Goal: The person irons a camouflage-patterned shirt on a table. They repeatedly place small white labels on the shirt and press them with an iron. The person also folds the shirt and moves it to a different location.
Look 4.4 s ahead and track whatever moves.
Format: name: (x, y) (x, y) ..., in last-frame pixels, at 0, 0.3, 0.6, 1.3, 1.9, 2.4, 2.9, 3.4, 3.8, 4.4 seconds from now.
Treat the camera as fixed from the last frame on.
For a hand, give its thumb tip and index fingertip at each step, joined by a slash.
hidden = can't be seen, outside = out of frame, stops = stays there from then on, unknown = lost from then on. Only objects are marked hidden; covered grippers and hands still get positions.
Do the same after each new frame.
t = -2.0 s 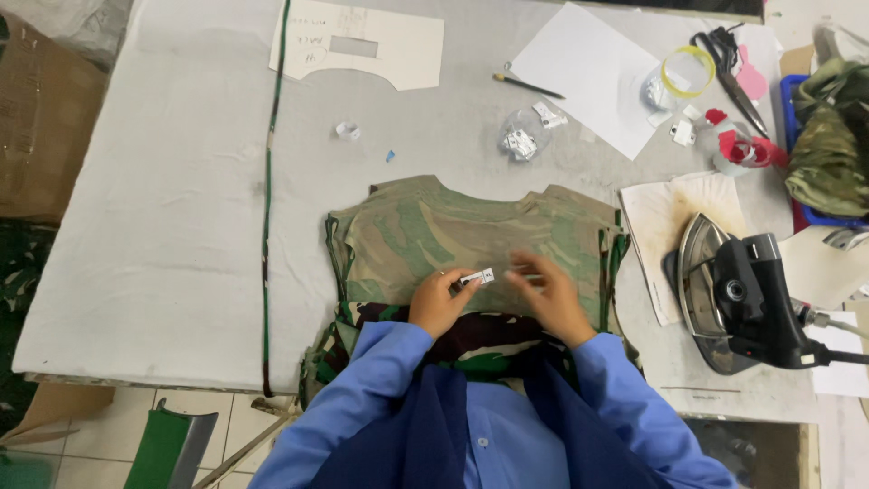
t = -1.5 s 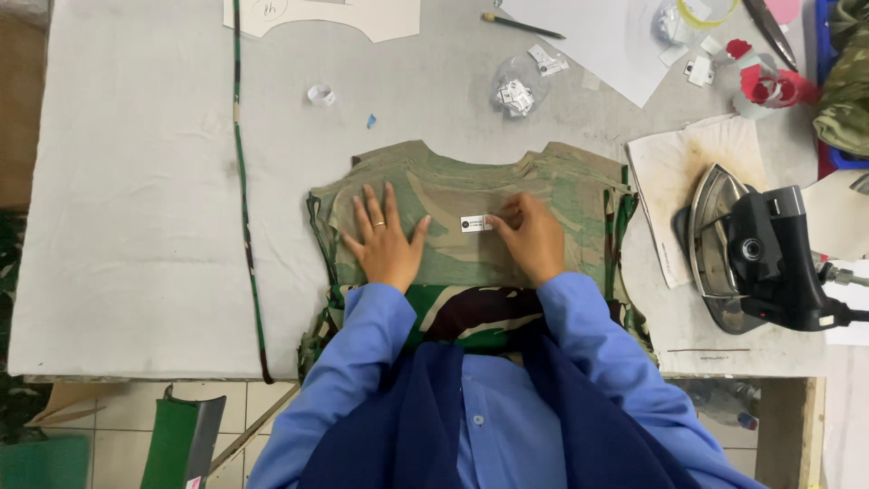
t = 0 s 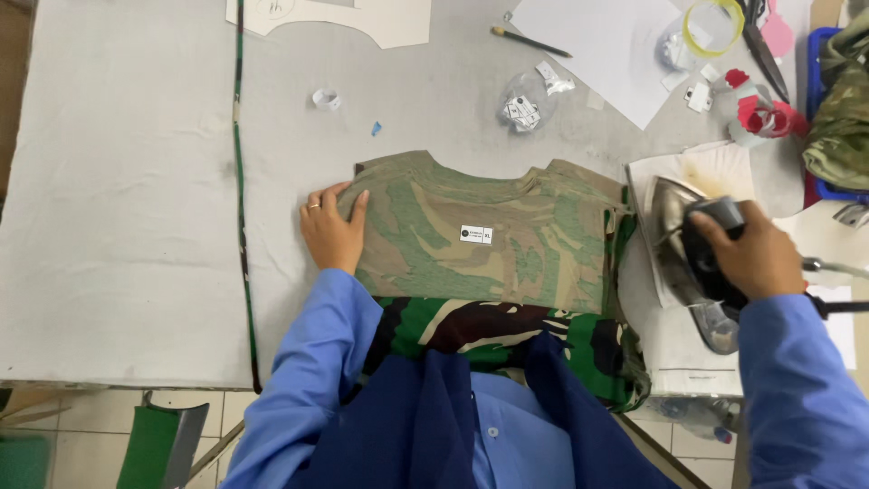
black steam iron: (709, 255) (461, 233) (564, 228) (750, 271) stops
camouflage shirt panel: hidden hidden hidden hidden (466, 323) (472, 255) stops
left hand: (365, 201)/(348, 193) (345, 192)/(343, 200) (345, 190)/(344, 199) (417, 258)/(417, 242) (413, 313)/(414, 314) (374, 202)/(371, 198) (463, 282)/(466, 251) (411, 226)/(400, 188) (430, 236)/(416, 196) (458, 249)/(409, 196)
right hand: (697, 224)/(730, 229) (429, 252)/(454, 222) (540, 230)/(567, 206) (505, 323)/(518, 295) (517, 341)/(513, 323) (589, 221)/(595, 223) (495, 300)/(498, 254) (522, 118)/(527, 114) (509, 184)/(512, 186) (485, 248)/(515, 238)

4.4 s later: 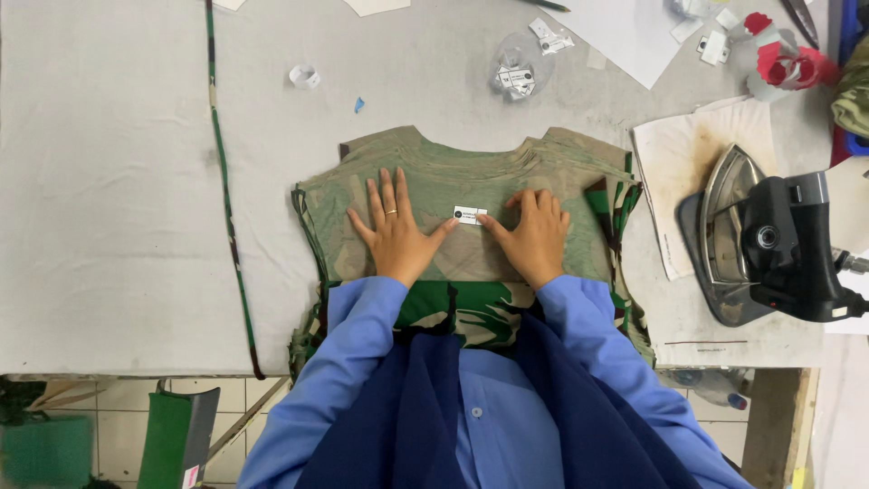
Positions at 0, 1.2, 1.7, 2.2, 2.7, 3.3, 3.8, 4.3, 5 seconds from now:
black steam iron: (770, 238) (665, 213) (551, 223) (769, 240) (765, 246) stops
camouflage shirt panel: hidden hidden hidden hidden (468, 332) (472, 323) (473, 263) (476, 241) (474, 235)
left hand: (455, 233)/(401, 180) (352, 184)/(337, 188) (348, 182)/(338, 189) (348, 178)/(333, 180) (463, 349)/(459, 331) (414, 330)/(416, 330) (359, 236)/(349, 231) (379, 174)/(363, 160) (467, 249)/(464, 240)
right hand: (483, 230)/(515, 218) (642, 191)/(677, 172) (519, 228)/(539, 200) (777, 194)/(837, 188) (481, 326)/(483, 329) (558, 331)/(544, 323) (605, 265)/(602, 249) (578, 184)/(598, 158) (519, 235)/(514, 224)

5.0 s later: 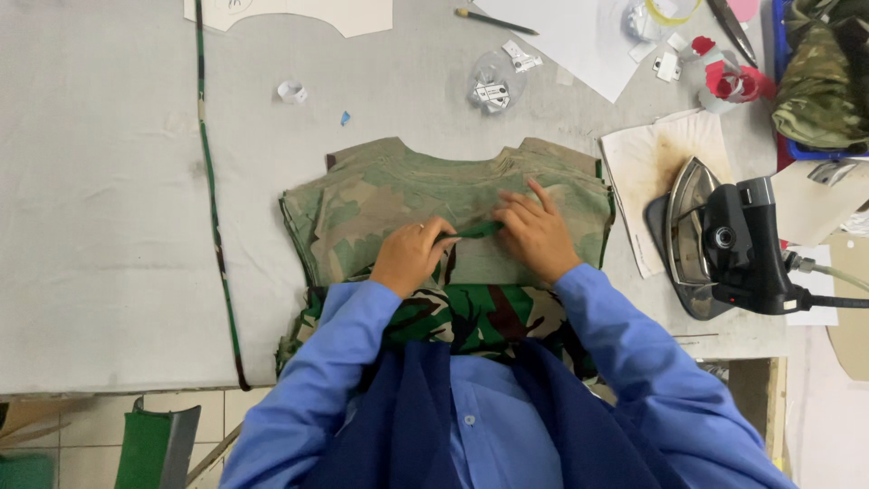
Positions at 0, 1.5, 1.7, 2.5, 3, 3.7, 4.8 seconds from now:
black steam iron: (726, 238) (726, 238) (726, 238) (726, 238) (726, 238) (726, 238) (616, 214)
small white label: hidden hidden (492, 88) (469, 194) (456, 226) (454, 216) (453, 219)
left hand: (452, 251)/(449, 243) (408, 225)/(394, 187) (406, 226)/(392, 187) (466, 234)/(463, 215) (447, 244)/(434, 232) (440, 233)/(385, 187) (326, 194)/(316, 199)
right hand: (502, 237)/(497, 226) (499, 108)/(501, 103) (502, 109)/(498, 96) (456, 209)/(467, 205) (467, 234)/(469, 226) (468, 231)/(497, 225) (594, 208)/(612, 179)

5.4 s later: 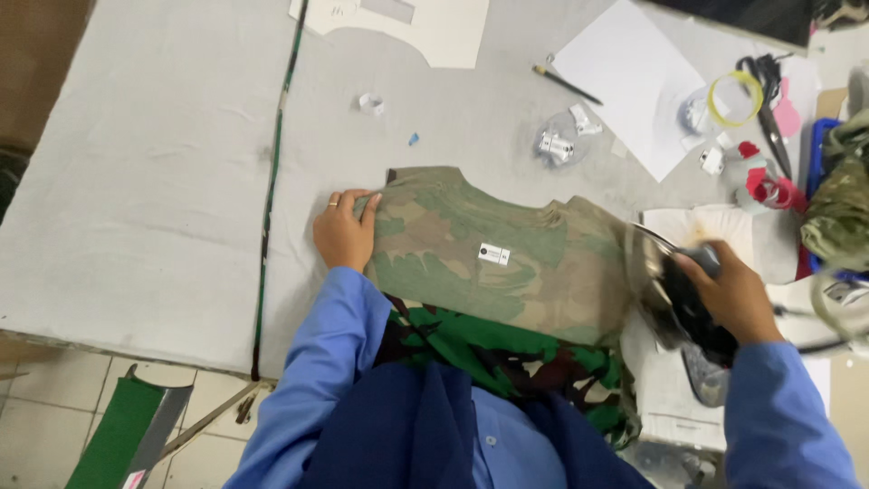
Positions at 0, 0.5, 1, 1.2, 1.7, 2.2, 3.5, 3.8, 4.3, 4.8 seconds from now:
black steam iron: (686, 299) (737, 338) stops
small white label: hidden hidden hidden hidden hidden hidden (502, 279) (486, 257) stops
camouflage shirt panel: hidden hidden (473, 335) (493, 273) (486, 282) (486, 271) stops
left hand: (378, 204)/(370, 206) (448, 269)/(450, 255) (440, 321)/(440, 320) (405, 237)/(402, 238) (416, 219)/(407, 216) (463, 291)/(472, 256) (491, 289)/(477, 292) (473, 262)/(456, 236) (468, 271)/(443, 218) (455, 250)/(422, 206)
right hand: (681, 267)/(701, 259) (612, 305)/(645, 292) (485, 377)/(495, 348) (591, 279)/(594, 271) (605, 254)/(605, 253) (505, 316)/(512, 276) (492, 281)/(500, 278) (487, 267)/(502, 263) (490, 268)/(519, 263) (525, 271)/(545, 270)

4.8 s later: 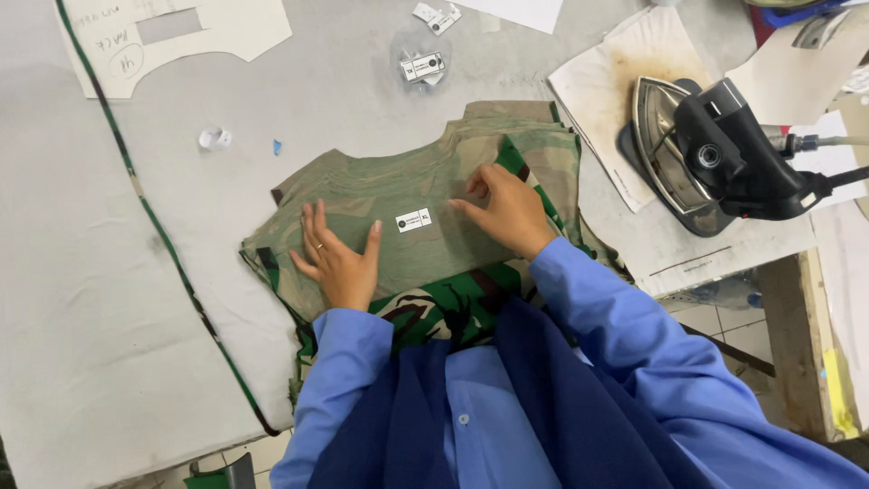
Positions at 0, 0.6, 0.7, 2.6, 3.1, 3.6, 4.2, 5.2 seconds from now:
black steam iron: (709, 152) (709, 152) (709, 152) (688, 136) (696, 136) stops
camouflage shirt panel: hidden hidden hidden hidden (431, 299) (415, 247) (417, 232) (425, 232)
left hand: (381, 234)/(322, 212) (406, 240)/(334, 207) (408, 240)/(338, 207) unknown
right hand: (455, 216)/(475, 203) (436, 228)/(467, 209) (433, 228)/(467, 208) (669, 95)/(725, 46) (444, 310)/(464, 310) (538, 199)/(526, 183) (472, 201)/(485, 166) (420, 68)/(421, 56)

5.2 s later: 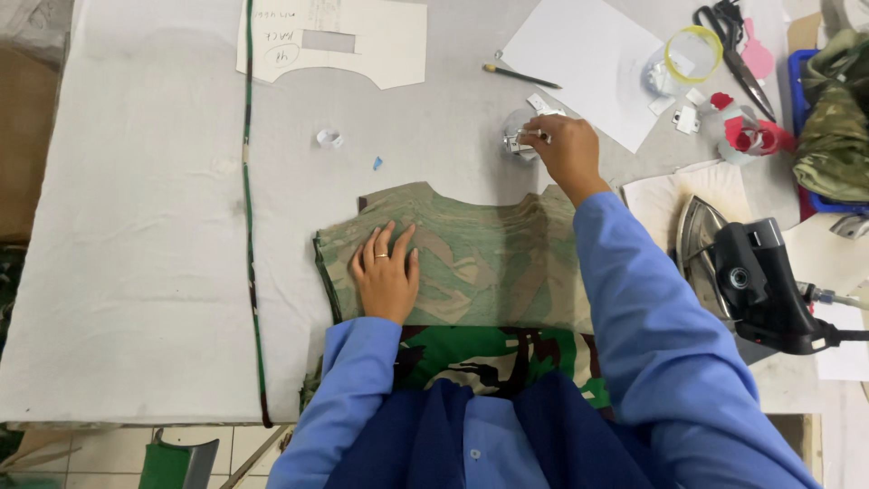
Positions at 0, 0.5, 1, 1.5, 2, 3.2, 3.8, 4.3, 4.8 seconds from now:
black steam iron: (740, 278) (740, 278) (740, 278) (740, 278) (740, 278) (568, 257) (701, 269) (787, 303) (787, 303)
left hand: (414, 261)/(413, 238) (414, 259)/(411, 238) (485, 292)/(471, 270) (465, 277)/(448, 265) (465, 281)/(426, 241) (353, 240)/(345, 238) (350, 241)/(339, 240) (392, 273)/(376, 256) (444, 373)/(451, 364)
right hand: (524, 145)/(529, 136) (521, 154)/(527, 144) (476, 271)/(481, 261) (484, 281)/(492, 276) (497, 280)/(527, 270) (538, 273)/(544, 235) (669, 237)/(691, 229) (642, 260)/(659, 243) (475, 412)/(480, 373)

